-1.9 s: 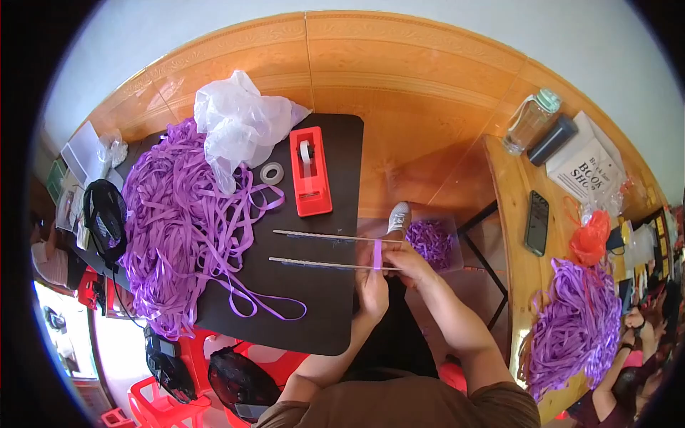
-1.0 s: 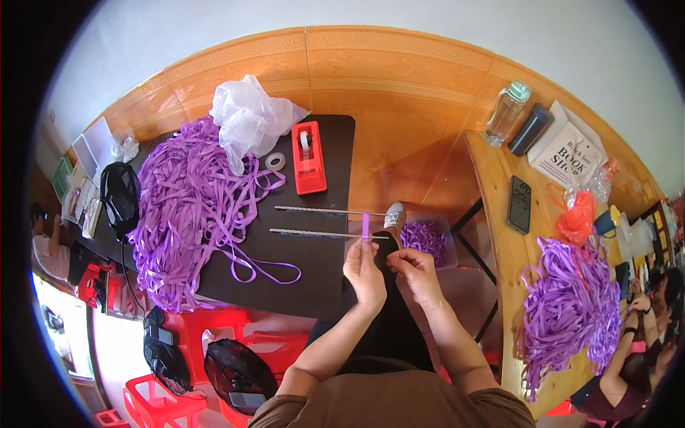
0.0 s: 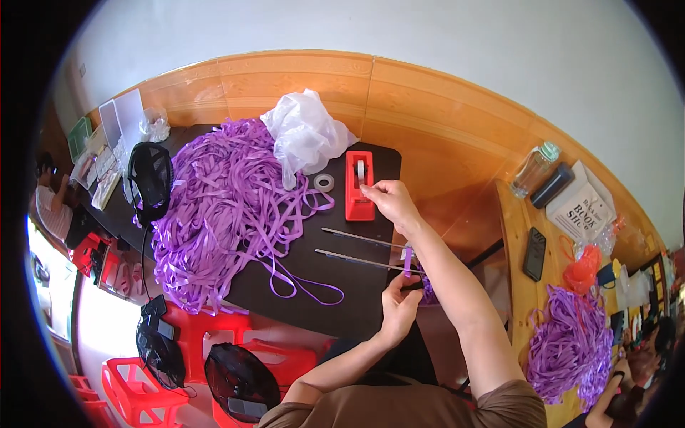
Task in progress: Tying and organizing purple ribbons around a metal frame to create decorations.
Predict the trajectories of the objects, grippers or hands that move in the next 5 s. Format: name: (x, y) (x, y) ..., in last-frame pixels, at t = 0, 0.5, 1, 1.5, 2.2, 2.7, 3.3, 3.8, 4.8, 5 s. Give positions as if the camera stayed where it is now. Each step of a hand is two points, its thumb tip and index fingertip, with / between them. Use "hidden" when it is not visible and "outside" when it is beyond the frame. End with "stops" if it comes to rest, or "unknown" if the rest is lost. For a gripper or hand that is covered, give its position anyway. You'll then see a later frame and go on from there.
small piece of clear tape: (362, 184) (363, 200) (386, 220) (410, 257) hidden hidden hidden hidden hidden hidden
right hand: (362, 192)/(368, 198) (364, 203)/(364, 209) (389, 221)/(392, 226) (414, 262)/(421, 264) (401, 265)/(419, 264) (405, 259)/(420, 257) (425, 255)/(411, 263) (410, 268)/(404, 267) (412, 267)/(404, 241) (416, 264)/(405, 240)

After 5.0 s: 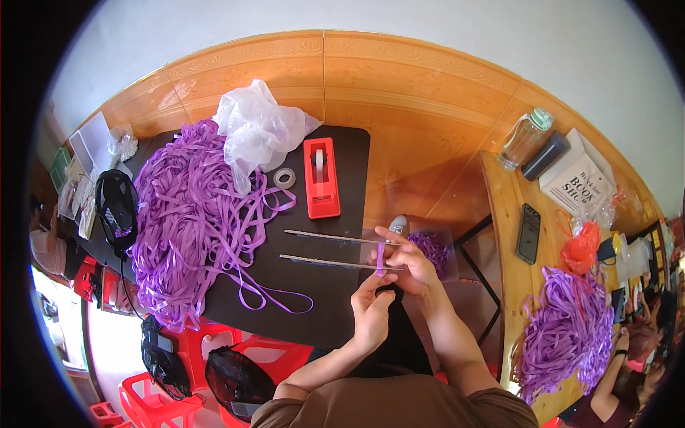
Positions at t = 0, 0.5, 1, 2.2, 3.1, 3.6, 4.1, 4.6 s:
purple ribbon: (381, 258) (380, 258) (380, 258) (381, 259) (415, 253) hidden hidden hidden
left hand: (391, 297)/(390, 272) (391, 296)/(391, 274) (390, 295)/(388, 271) (390, 297)/(390, 271) (399, 372)/(417, 357) (326, 317)/(324, 312) (357, 352)/(356, 347) (310, 349)/(306, 346)
right hand: (392, 258)/(378, 232) (408, 224)/(369, 226) (404, 242)/(392, 235) (395, 254)/(370, 233) (425, 249)/(422, 235) (398, 282)/(398, 273) (321, 296)/(311, 289) (276, 281)/(277, 278)

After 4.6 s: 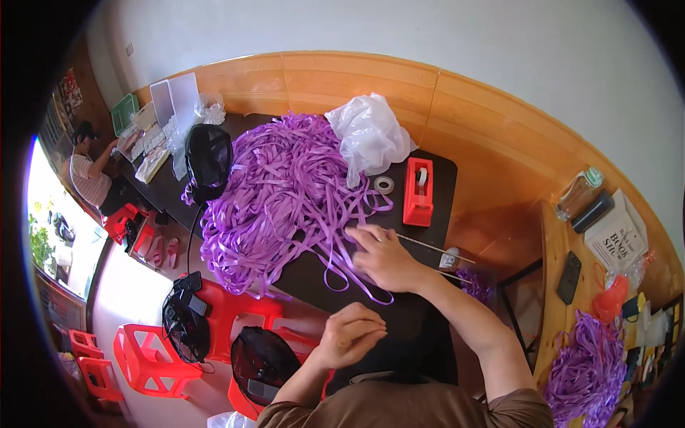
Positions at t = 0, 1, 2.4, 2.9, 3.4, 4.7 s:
purple ribbon: hidden (483, 331) (470, 284) (459, 262) (445, 269) (434, 301)
left hand: (383, 333)/(382, 329) (477, 319)/(483, 315) (460, 299)/(464, 300) (452, 280)/(458, 277) (444, 283)/(448, 284) (406, 352)/(414, 354)
right hand: (363, 268)/(364, 266) (501, 307)/(496, 305) (478, 270)/(480, 260) (458, 244)/(461, 235) (435, 271)/(435, 267) (425, 332)/(423, 333)

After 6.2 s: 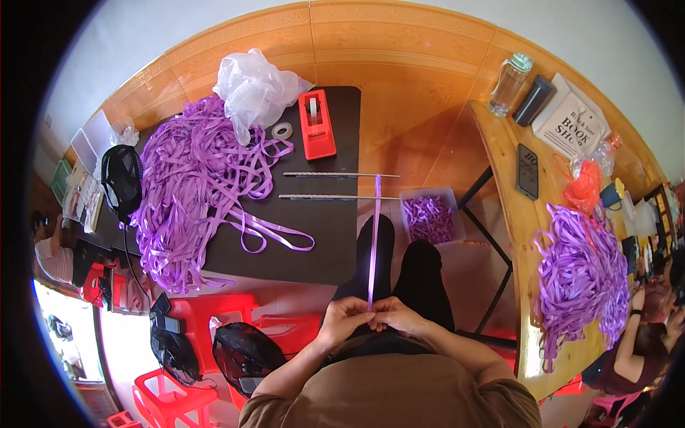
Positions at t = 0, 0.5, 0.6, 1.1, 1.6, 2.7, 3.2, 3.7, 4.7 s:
purple ribbon: (375, 242) (385, 246) (387, 243) (383, 250) (380, 244) (379, 220) (379, 225) (378, 221) (377, 226)
left hand: (370, 314)/(370, 309) (390, 259)/(391, 260) (390, 245)/(392, 245) (382, 212)/(380, 204) (386, 229)/(386, 217) (376, 249)/(387, 245) (379, 250)/(391, 251) stops
right hand: (371, 320)/(369, 322) (388, 319)/(387, 321) (393, 318)/(391, 320) (389, 321)/(385, 322) (382, 324)/(378, 324) (391, 290)/(388, 288) (389, 219)/(384, 215) (380, 220)/(384, 222) (377, 220)/(381, 209)

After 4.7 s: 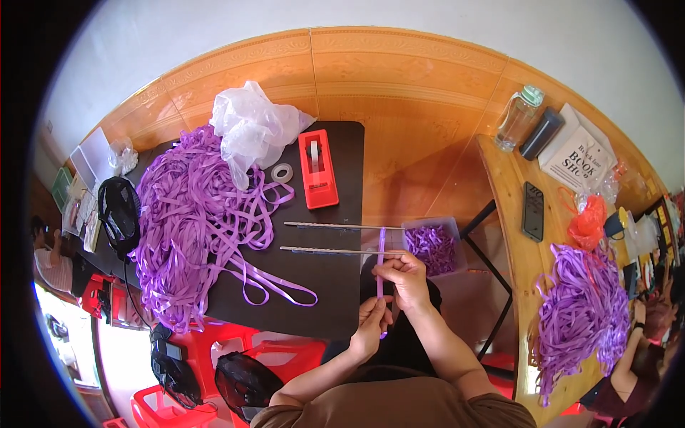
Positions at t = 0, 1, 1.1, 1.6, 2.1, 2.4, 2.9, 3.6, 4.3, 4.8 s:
purple ribbon: (380, 274) (383, 277) (384, 275) (383, 233) (383, 211) (382, 218) (384, 248) (384, 261) stops
left hand: (380, 301)/(393, 301) (382, 319)/(397, 327) (387, 327)/(400, 334) (403, 340)/(415, 334) (391, 273)/(397, 269) (381, 260)/(384, 253) (383, 255)/(387, 250) (384, 287)/(393, 289) (381, 297)/(389, 294) (384, 307)/(387, 309)
right hand: (380, 268)/(384, 257) (383, 303)/(381, 286) (382, 301)/(381, 290) (397, 198)/(389, 200) (380, 199)/(381, 206) (378, 211)/(379, 217) (381, 264)/(381, 270) (392, 321)/(392, 311) (386, 323)/(386, 318) (386, 328)/(386, 319)

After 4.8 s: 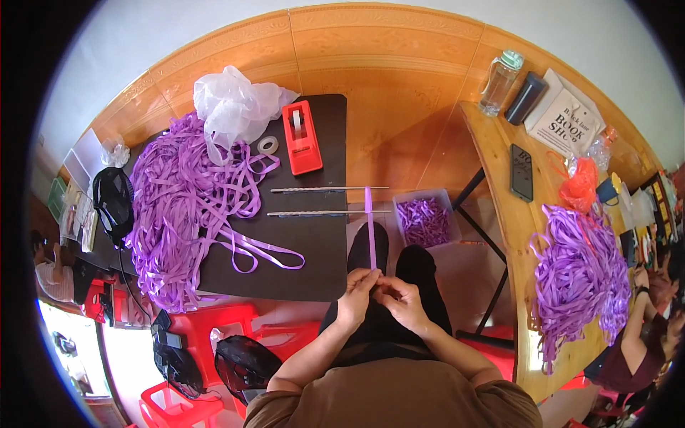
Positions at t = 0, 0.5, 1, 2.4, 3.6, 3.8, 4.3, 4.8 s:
purple ribbon: (371, 230) (370, 228) (372, 231) (371, 191) (370, 202) stops
left hand: (375, 273)/(378, 274) (376, 281)/(377, 291) (374, 290)/(379, 299) (374, 219)/(369, 207) (372, 216)/(378, 211) (368, 215)/(378, 218) (370, 211)/(377, 212) (346, 200)/(379, 202)
right hand: (379, 295)/(377, 285) (382, 274)/(376, 260) (375, 271)/(373, 262) (367, 175)/(372, 178) (393, 224)/(389, 223) (400, 233)/(396, 231) (413, 250)/(411, 247) (415, 249)/(415, 246)

